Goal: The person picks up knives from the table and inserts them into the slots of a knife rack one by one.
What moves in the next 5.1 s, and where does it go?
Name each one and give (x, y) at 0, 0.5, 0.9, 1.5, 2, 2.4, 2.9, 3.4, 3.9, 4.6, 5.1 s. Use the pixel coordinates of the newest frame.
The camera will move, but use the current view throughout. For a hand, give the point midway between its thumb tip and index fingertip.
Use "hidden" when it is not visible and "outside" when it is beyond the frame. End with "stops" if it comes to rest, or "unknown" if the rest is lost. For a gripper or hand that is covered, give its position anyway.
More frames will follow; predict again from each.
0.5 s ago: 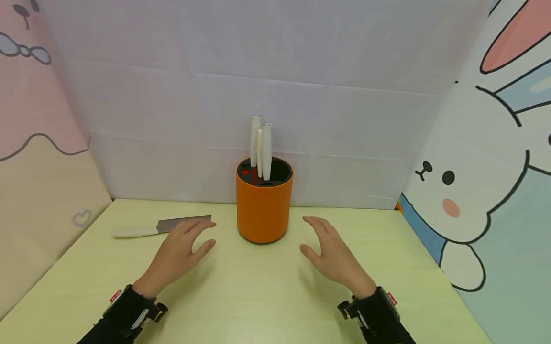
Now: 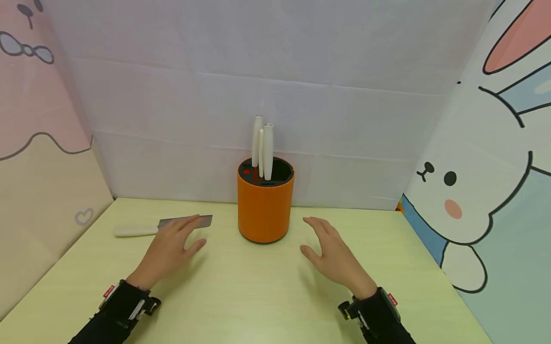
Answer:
white-handled knife with rectangular blade: (163, 226) (163, 226) (165, 226) (164, 229) (163, 233) (165, 235) (173, 238) (184, 245) (199, 252) (241, 258) (267, 261)
left hand: (202, 231) (165, 227) (151, 230) (146, 236) (145, 243) (148, 245) (155, 247) (165, 253) (178, 259) (220, 264) (246, 266)

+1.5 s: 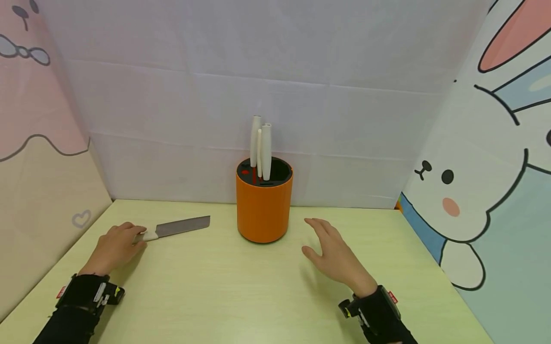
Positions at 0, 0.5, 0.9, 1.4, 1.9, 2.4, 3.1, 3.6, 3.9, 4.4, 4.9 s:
white-handled knife with rectangular blade: (163, 230) (162, 234) (163, 236) (172, 239) (183, 246) (198, 253) (240, 258) (266, 261) (276, 263) (286, 268) (287, 270)
left hand: (145, 238) (144, 245) (147, 247) (153, 249) (164, 254) (177, 261) (219, 264) (245, 267) (257, 268) (267, 271) (268, 275)

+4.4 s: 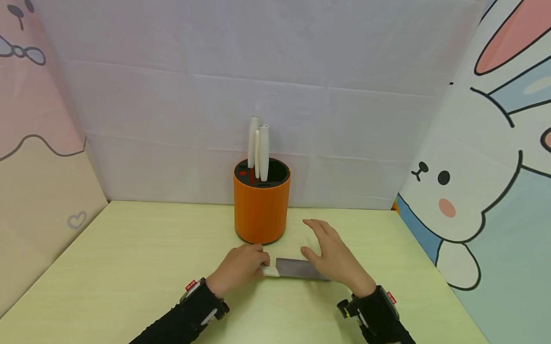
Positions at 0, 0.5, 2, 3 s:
left hand: (265, 272) (266, 276) (248, 242) unknown

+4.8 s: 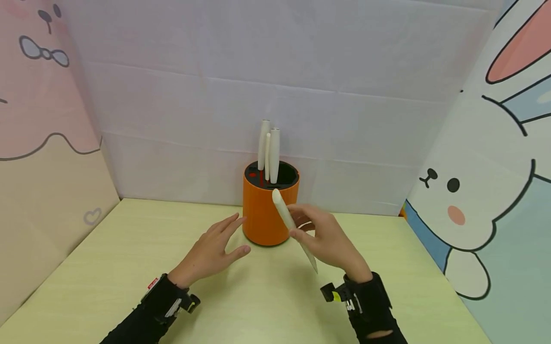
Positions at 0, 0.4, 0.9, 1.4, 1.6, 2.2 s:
right hand: (285, 222) (288, 208) (292, 206) (289, 209) (289, 210) unknown

